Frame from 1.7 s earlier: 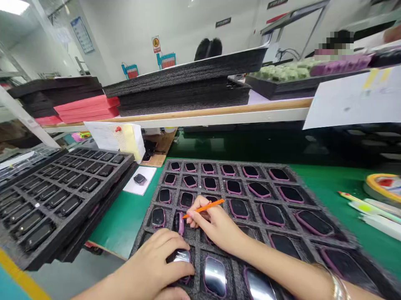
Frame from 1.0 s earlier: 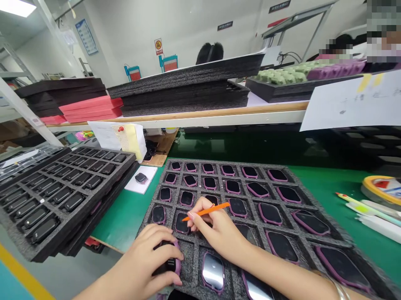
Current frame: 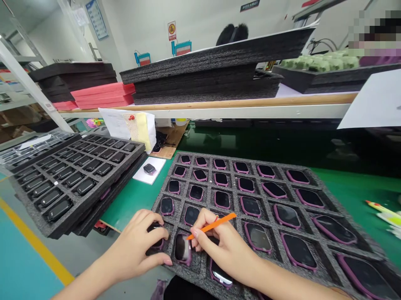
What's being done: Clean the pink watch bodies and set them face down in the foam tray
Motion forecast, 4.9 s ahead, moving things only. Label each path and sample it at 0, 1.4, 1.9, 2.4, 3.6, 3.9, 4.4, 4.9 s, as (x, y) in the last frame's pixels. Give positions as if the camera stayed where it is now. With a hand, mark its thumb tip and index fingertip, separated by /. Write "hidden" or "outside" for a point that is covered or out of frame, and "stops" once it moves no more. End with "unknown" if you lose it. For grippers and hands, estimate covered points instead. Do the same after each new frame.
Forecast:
orange plastic pry stick: (211, 226) (265, 281) outside hidden outside outside hidden outside
pink watch body: hidden hidden outside outside (357, 265) (347, 265) (360, 271) (347, 240)
left hand: (171, 259)/(165, 241) (157, 266)/(161, 255) unknown
right hand: (191, 226)/(197, 237) (230, 269)/(224, 278) unknown

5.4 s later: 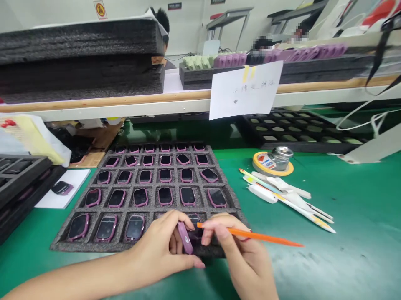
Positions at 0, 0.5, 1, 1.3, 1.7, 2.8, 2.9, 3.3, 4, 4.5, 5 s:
orange plastic pry stick: (251, 235) (229, 280) (226, 276) (222, 268) (227, 277) (225, 289) (225, 278) (228, 287) (269, 248) (285, 263) (323, 158)
pink watch body: (185, 238) (176, 241) (178, 243) (178, 241) (178, 244) (180, 243) (179, 242) (179, 243) (176, 240) (175, 236) (172, 231)
left hand: (207, 271)/(192, 232) (186, 265)/(176, 244) (187, 264)/(177, 246) (187, 265)/(178, 245) (187, 266)/(177, 247) (189, 263)/(179, 245) (189, 262)/(179, 244) (190, 265)/(178, 245) (189, 268)/(178, 244) (183, 257)/(182, 236) (173, 247)/(185, 220)
right hand: (217, 223)/(203, 229) (190, 255)/(186, 263) (188, 251)/(184, 262) (186, 247)/(184, 262) (188, 250)/(185, 264) (187, 248)/(184, 261) (187, 247)/(185, 261) (186, 247)/(185, 261) (236, 228)/(223, 220) (256, 246)/(252, 261) (303, 146)/(294, 150)

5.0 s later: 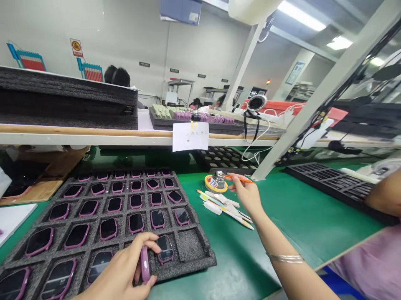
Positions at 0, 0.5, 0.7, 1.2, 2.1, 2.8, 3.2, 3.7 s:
orange plastic pry stick: (241, 179) (238, 177) (237, 178) (228, 183) (211, 195) (194, 236) (191, 263) (199, 236)
left hand: (146, 281)/(157, 245) (151, 281)/(160, 248) (151, 286)/(162, 252) (153, 286)/(162, 252) (153, 285)/(162, 255) (154, 285)/(162, 252) (154, 278)/(157, 251) (154, 280)/(159, 253)

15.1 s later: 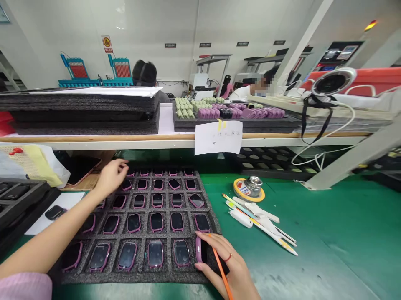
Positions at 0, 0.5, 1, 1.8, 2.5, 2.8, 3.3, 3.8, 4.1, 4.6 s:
orange plastic pry stick: (222, 273) (225, 281) (237, 239) (248, 203) (214, 210) (216, 210) (217, 218) (217, 223) (209, 228) (210, 225)
pink watch body: (202, 251) (178, 252) (174, 251) (155, 282) (13, 270) (21, 264) stops
left hand: (128, 170)/(127, 165) (190, 266)/(190, 237) (184, 276)/(185, 247) outside/(173, 263) (34, 251)/(34, 242) (152, 263)/(161, 249) (181, 271)/(183, 250) (174, 254)/(183, 248) (172, 252)/(185, 249) (175, 257)/(189, 237)
right hand: (199, 257)/(198, 233) (207, 269)/(199, 232) unknown

